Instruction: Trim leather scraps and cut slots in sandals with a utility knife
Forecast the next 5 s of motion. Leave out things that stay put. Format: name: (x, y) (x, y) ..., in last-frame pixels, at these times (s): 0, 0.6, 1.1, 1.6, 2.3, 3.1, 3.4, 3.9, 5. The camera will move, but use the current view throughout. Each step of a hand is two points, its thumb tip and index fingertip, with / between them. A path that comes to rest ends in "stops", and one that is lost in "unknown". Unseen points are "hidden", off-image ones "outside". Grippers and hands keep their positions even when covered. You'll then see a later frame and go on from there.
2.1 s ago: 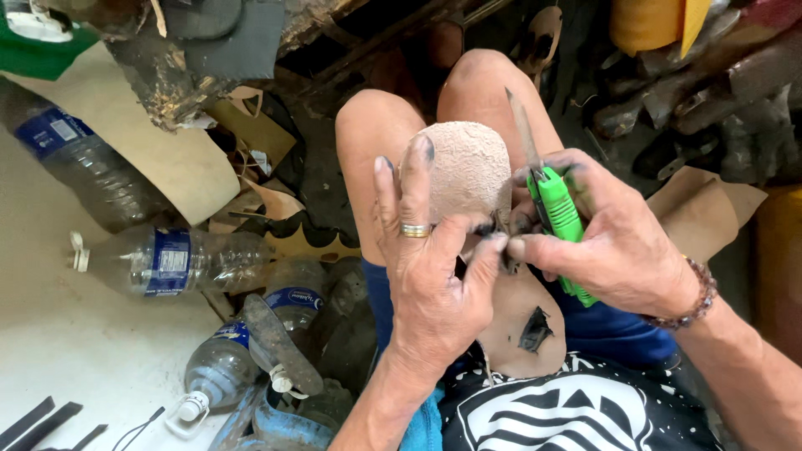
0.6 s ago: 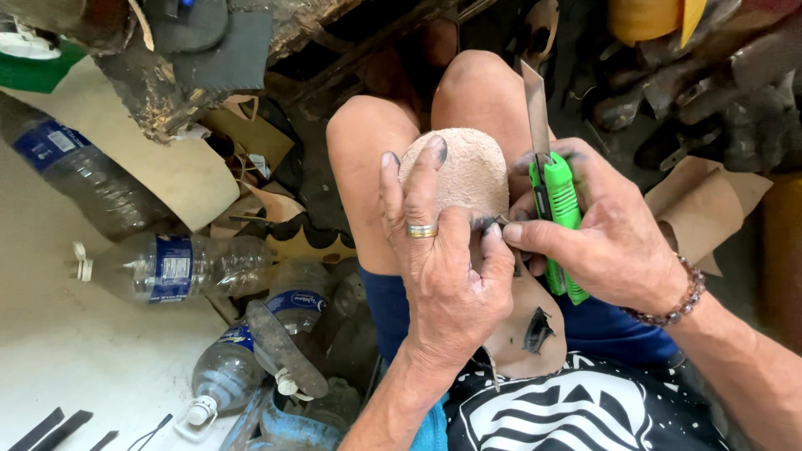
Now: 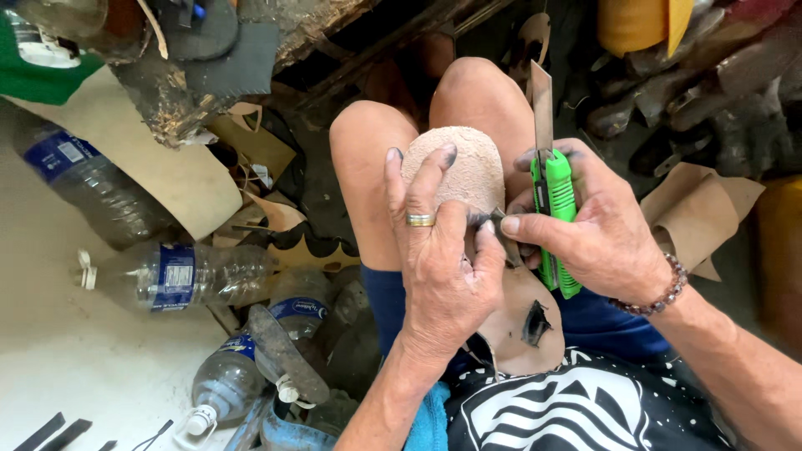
green utility knife: (554, 190) (572, 312) (578, 317) (576, 313) (624, 351) (607, 354) (600, 347) (590, 340) (580, 334)
tan leather sandal sole: (489, 251) (494, 249) (492, 241) (496, 237) stops
left hand: (479, 224)/(473, 230) (472, 221)/(469, 225) (475, 218)/(472, 220) (481, 212)/(480, 216) (510, 225)/(516, 240) (523, 222)/(519, 236) (521, 221)/(525, 230) (518, 225)/(526, 229) (525, 223)/(529, 229)
right hand: (505, 226)/(524, 171) (556, 303)/(529, 249) (556, 304)/(530, 258) (555, 298)/(526, 260) (618, 343)/(587, 293) (591, 339)/(566, 298) (583, 330)/(554, 289) (578, 330)/(557, 290) (568, 328)/(547, 293)

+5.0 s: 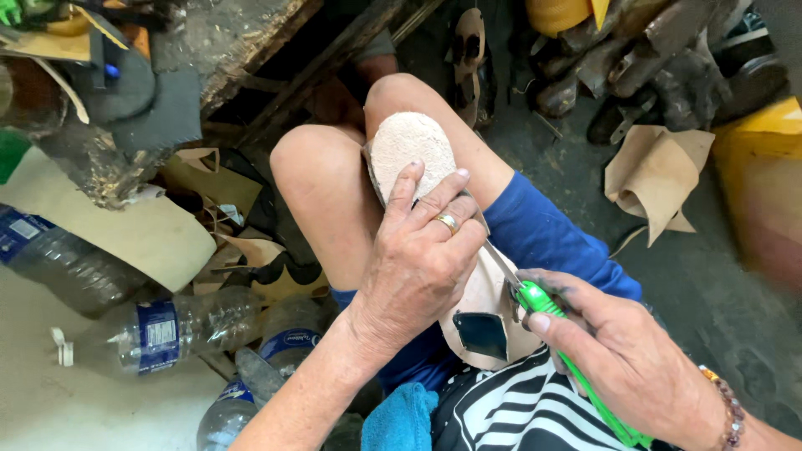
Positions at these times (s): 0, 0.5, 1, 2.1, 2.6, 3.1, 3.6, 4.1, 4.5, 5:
green utility knife: (551, 319) (552, 318) (554, 316) (549, 304) (525, 292) (530, 285) (543, 287) (526, 321) (527, 327) (515, 311)
left hand: (470, 226)/(477, 229) (470, 226)/(477, 232) (471, 227)/(478, 237) (435, 221)/(431, 218) (430, 227)/(431, 216) (431, 228)/(435, 217) (429, 230)/(440, 223) (420, 229)/(431, 218) stops
right hand: (539, 316)/(515, 284) (541, 321)/(519, 286) (549, 329)/(528, 285) (540, 331)/(521, 262) (515, 310)/(493, 244) (530, 307)/(486, 239) (538, 307)/(490, 246) (528, 349)/(501, 272) (527, 354)/(501, 279) (514, 338)/(500, 271)

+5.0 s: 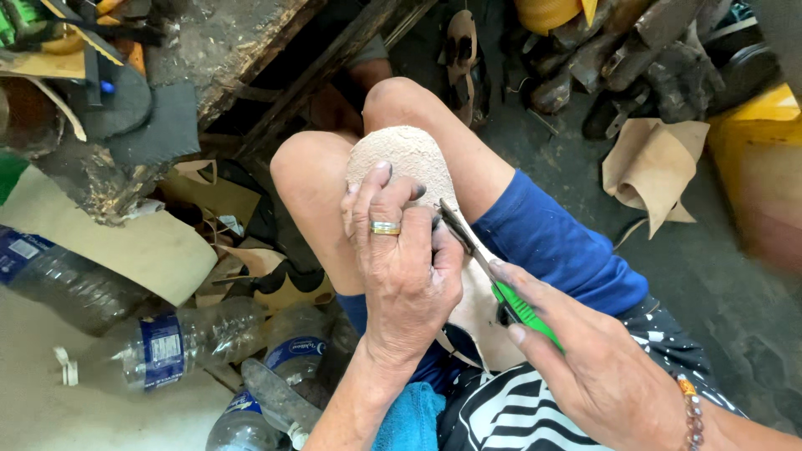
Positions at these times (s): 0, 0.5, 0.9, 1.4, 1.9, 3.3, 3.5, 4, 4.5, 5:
green utility knife: (521, 309) (521, 307) (521, 303) (529, 301) (534, 286) (556, 325) (568, 332) (599, 256) (490, 220) (466, 208)
tan leather sandal sole: (446, 248) (446, 247) (446, 246) (446, 240) (475, 232) (468, 239) (470, 245) (470, 245) (451, 263) (472, 283)
small grey-black leather scrap: hidden hidden hidden hidden hidden (456, 237) (424, 225) (346, 299) hidden hidden
left hand: (425, 228)/(435, 223) (420, 224)/(432, 215) (416, 223)/(429, 216) (422, 219)/(436, 214) (453, 211)/(464, 208) (445, 234)/(450, 234) (393, 219)/(392, 219) (363, 274)/(348, 270) (422, 279)/(400, 310) (421, 287)/(426, 332)
right hand: (522, 336)/(504, 270) (523, 333)/(505, 271) (530, 332)/(504, 271) (538, 327)/(515, 270) (534, 310)/(522, 247) (572, 353)/(538, 288) (579, 359)/(544, 297) (581, 298)/(583, 211) (471, 274)/(472, 183) (491, 252)/(438, 170)

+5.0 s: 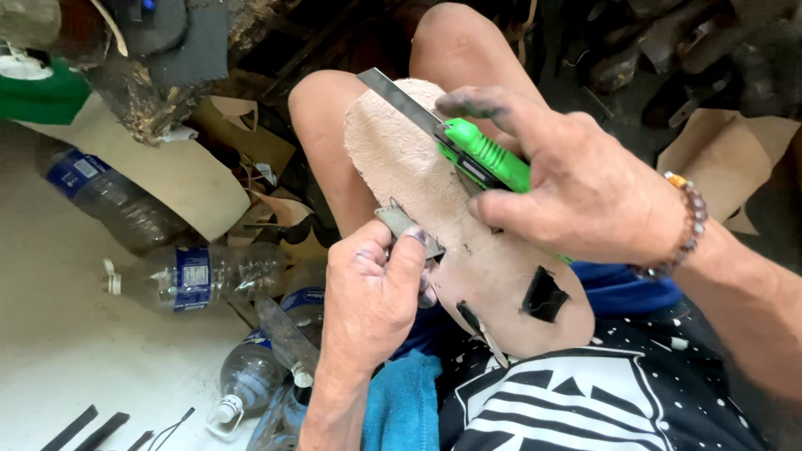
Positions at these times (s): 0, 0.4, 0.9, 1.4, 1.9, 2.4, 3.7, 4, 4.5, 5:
green utility knife: (474, 153) (528, 164) (596, 268) (583, 285) (613, 271) (616, 311) (601, 316) (603, 319) (571, 309) (597, 285)
left hand: (416, 232)/(415, 278) (480, 283)/(467, 266) (519, 308)/(512, 296) (517, 309)/(512, 292) (534, 300)/(538, 300) (492, 300)/(496, 291) (518, 284)/(510, 289) (523, 287)/(514, 291) (528, 280)/(521, 279) (521, 329)/(501, 303)
right hand: (493, 203)/(449, 108) (497, 210)/(533, 195) (555, 300)/(565, 259) (561, 310)/(561, 283) (585, 333)/(577, 302) (624, 338)/(585, 278) (592, 336)/(569, 282) (591, 340)/(575, 286) (572, 328)/(552, 278) (567, 314)/(566, 262)

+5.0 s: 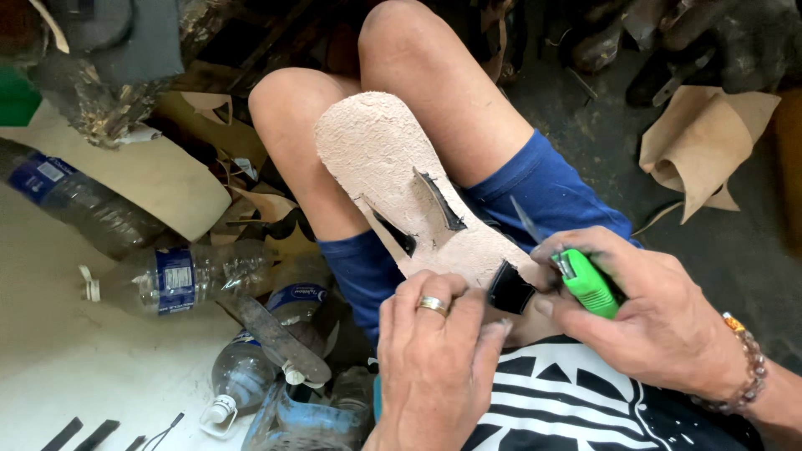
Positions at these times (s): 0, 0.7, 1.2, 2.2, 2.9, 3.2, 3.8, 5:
green utility knife: (579, 276) (571, 267) (563, 282) (573, 277) (580, 281) (592, 274) (629, 226) (632, 343)
tan leather sandal sole: (439, 225) (444, 225) (441, 224) (443, 223) (442, 222) (452, 231) (490, 241) (483, 239)
left hand: (501, 324)/(481, 299) (519, 312)/(514, 307) (518, 311)/(511, 311) (512, 302)/(511, 313) (512, 304)/(507, 295) (530, 309)/(521, 314) (544, 291)/(535, 302) (539, 284)/(539, 287)
right hand: (549, 306)/(547, 253) (537, 315)/(541, 241) (539, 310)/(544, 247) (548, 294)/(554, 241) (537, 317)/(550, 252) (560, 306)/(560, 249) (589, 271)/(593, 229) (644, 376)/(615, 305)

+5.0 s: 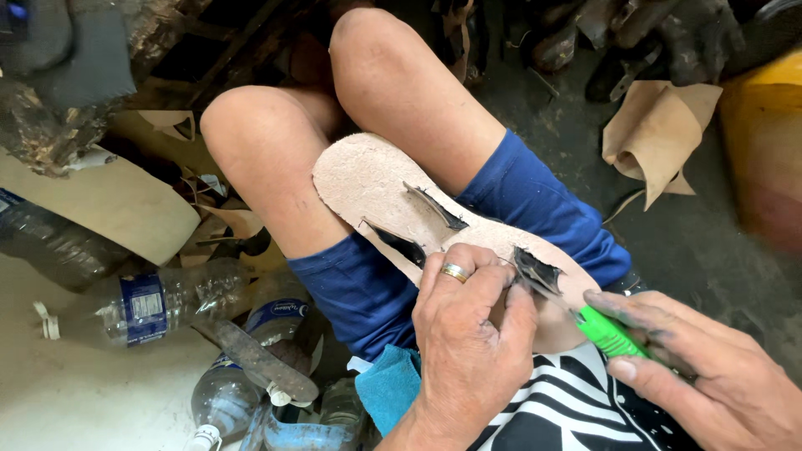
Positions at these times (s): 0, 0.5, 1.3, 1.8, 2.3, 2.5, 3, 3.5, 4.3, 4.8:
green utility knife: (606, 335) (595, 328) (602, 312) (611, 319) (628, 328) (624, 329) (621, 333) (642, 342) (610, 321) (634, 328)
tan leather sandal sole: (456, 244) (456, 244) (454, 238) (451, 240) (450, 238) (451, 238) (449, 238) stops
left hand: (514, 286)/(514, 288) (516, 286)/(512, 304) (512, 284)/(511, 295) (504, 283)/(498, 296) (499, 283)/(495, 291) (497, 284)/(494, 295) (502, 286)/(494, 297) (494, 292)/(487, 304) stops
right hand: (620, 365)/(588, 299) (601, 357)/(581, 296) (611, 331)/(574, 280) (617, 347)/(595, 289) (640, 358)/(627, 301) (640, 358)/(620, 304) (632, 355)/(602, 302) (650, 361)/(611, 309) (613, 333)/(581, 287) (640, 339)/(598, 298)

